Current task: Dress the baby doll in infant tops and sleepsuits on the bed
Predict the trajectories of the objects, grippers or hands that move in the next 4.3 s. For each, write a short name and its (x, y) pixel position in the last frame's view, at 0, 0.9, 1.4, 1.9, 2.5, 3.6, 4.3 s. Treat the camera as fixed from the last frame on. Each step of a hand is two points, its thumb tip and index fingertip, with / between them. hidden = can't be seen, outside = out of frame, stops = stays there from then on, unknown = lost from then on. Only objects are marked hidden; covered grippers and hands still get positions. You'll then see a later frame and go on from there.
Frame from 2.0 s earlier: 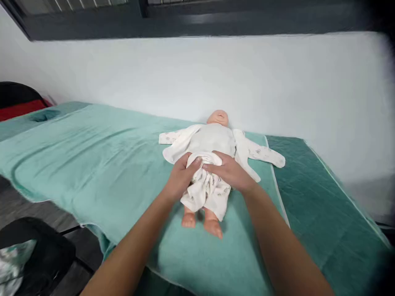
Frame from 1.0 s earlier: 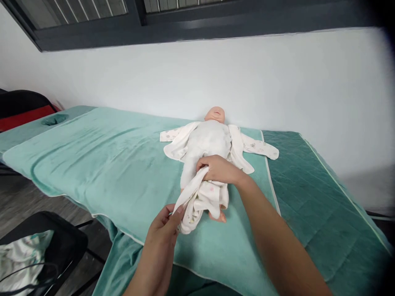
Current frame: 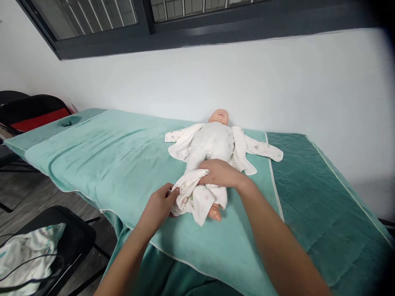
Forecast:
white printed baby pants: (199, 197) (200, 194) (198, 186) (200, 184) (200, 179) (202, 182) (202, 188)
left hand: (180, 188)/(179, 197) (182, 175)/(181, 184) (188, 152)/(188, 152) (183, 159)/(180, 157) (183, 162)/(182, 169) (188, 134)/(189, 145) (186, 130)/(183, 133)
right hand: (198, 182)/(200, 177) (194, 178)/(201, 176) (200, 175)/(199, 172) (203, 161)/(206, 164) (205, 157)/(210, 160) (211, 150)/(216, 159) (235, 145)/(239, 152)

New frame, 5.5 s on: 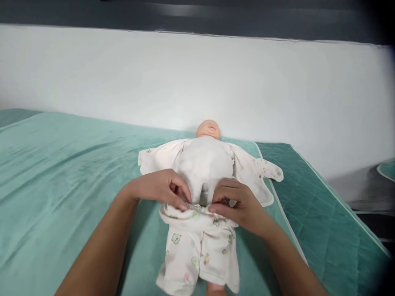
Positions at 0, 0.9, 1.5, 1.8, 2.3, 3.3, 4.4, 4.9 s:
white printed baby pants: (199, 245) (200, 235) (200, 224) (200, 216) (201, 215) (204, 218) (204, 218) (206, 213)
left hand: (187, 210)/(190, 206) (194, 185)/(188, 182) (188, 174)/(180, 175) (186, 164)/(180, 166) (190, 167)/(184, 168) (178, 173)/(179, 166) (189, 182)/(193, 170) (190, 176)/(195, 161)
right hand: (209, 209)/(217, 211) (212, 206)/(212, 202) (226, 180)/(226, 186) (229, 174)/(230, 178) (230, 169)/(229, 171) (238, 177)/(237, 172) (229, 185)/(226, 179) (231, 175)/(227, 172)

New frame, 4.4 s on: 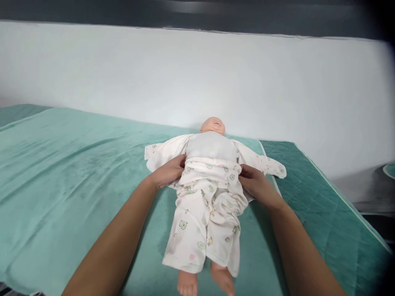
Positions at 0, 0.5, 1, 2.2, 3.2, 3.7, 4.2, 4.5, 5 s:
white printed baby pants: (207, 210) (210, 206) (209, 207) (210, 204) (212, 202) (217, 203) (217, 207) (215, 207) (214, 212)
left hand: (194, 175)/(197, 164) (195, 169)/(200, 156) (196, 167)/(200, 159) (196, 173)/(202, 160) (193, 169)/(202, 158) (196, 168)/(199, 160) (188, 163)/(193, 158) (189, 156)/(194, 149) (209, 171)/(206, 165)
right hand: (232, 178)/(230, 173) (234, 169)/(230, 166) (232, 185)/(224, 180) (233, 186)/(225, 178) (229, 178)/(224, 169) (231, 173)/(226, 165) (240, 174)/(235, 168) (242, 165)/(241, 162) (227, 173)/(230, 166)

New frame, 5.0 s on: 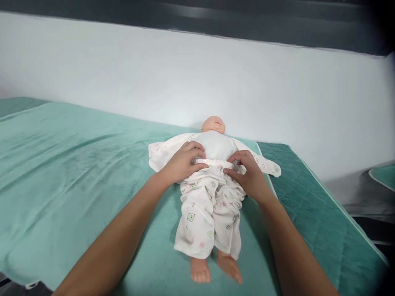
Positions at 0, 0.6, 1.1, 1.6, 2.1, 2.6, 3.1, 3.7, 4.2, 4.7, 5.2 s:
white printed baby pants: (212, 206) (209, 197) (209, 194) (210, 196) (210, 196) (210, 196) (209, 195) (210, 196) (210, 197) (211, 197) (210, 194)
left hand: (208, 167)/(206, 161) (199, 140)/(195, 143) (200, 140)/(196, 143) (202, 145)/(199, 146) (196, 141)/(192, 143) (195, 145)/(194, 146) (191, 149)/(191, 153) (187, 164)/(189, 161) (186, 161)/(188, 158) (192, 164)/(191, 158) (195, 162)/(194, 157)
right hand: (225, 169)/(228, 162) (225, 153)/(227, 158) (227, 141)/(227, 145) (229, 149)/(230, 152) (230, 152)/(232, 155) (230, 151)/(230, 148) (232, 147)/(227, 145) (235, 145)/(232, 144) (234, 150)/(237, 161) (233, 165)/(233, 168) (232, 168)/(234, 169)

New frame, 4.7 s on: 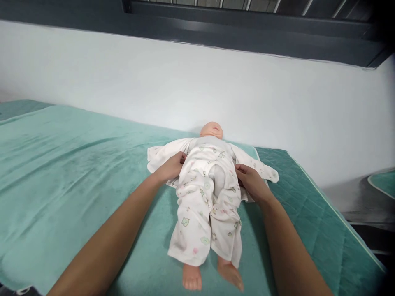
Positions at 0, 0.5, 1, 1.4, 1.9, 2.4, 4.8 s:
white printed baby pants: (209, 202) (208, 199) (208, 200) (209, 201) (208, 200) (208, 201) (214, 208)
left hand: (190, 168)/(190, 162) (194, 166)/(192, 161) (190, 168)/(191, 163) (191, 167)/(193, 164) (194, 167)/(199, 159) (194, 168)/(200, 160) (198, 161)/(199, 156)
right hand: (231, 170)/(231, 173) (230, 173)/(232, 174) (232, 172)/(231, 168) (232, 170)/(231, 174) (228, 166)/(223, 161) (226, 173)/(221, 164) (226, 164)/(222, 164)

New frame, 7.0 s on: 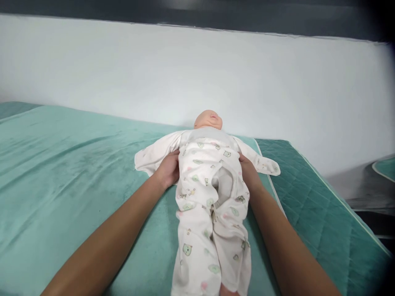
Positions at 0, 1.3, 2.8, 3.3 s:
white printed baby pants: (211, 210) (205, 206) (202, 206) (203, 204)
left hand: (191, 154)/(195, 150) (206, 147)/(200, 147) (186, 146)/(188, 149) (183, 140)/(182, 141)
right hand: (228, 155)/(225, 153) (224, 150)/(219, 146) (225, 149)/(219, 143) (223, 149)/(218, 142)

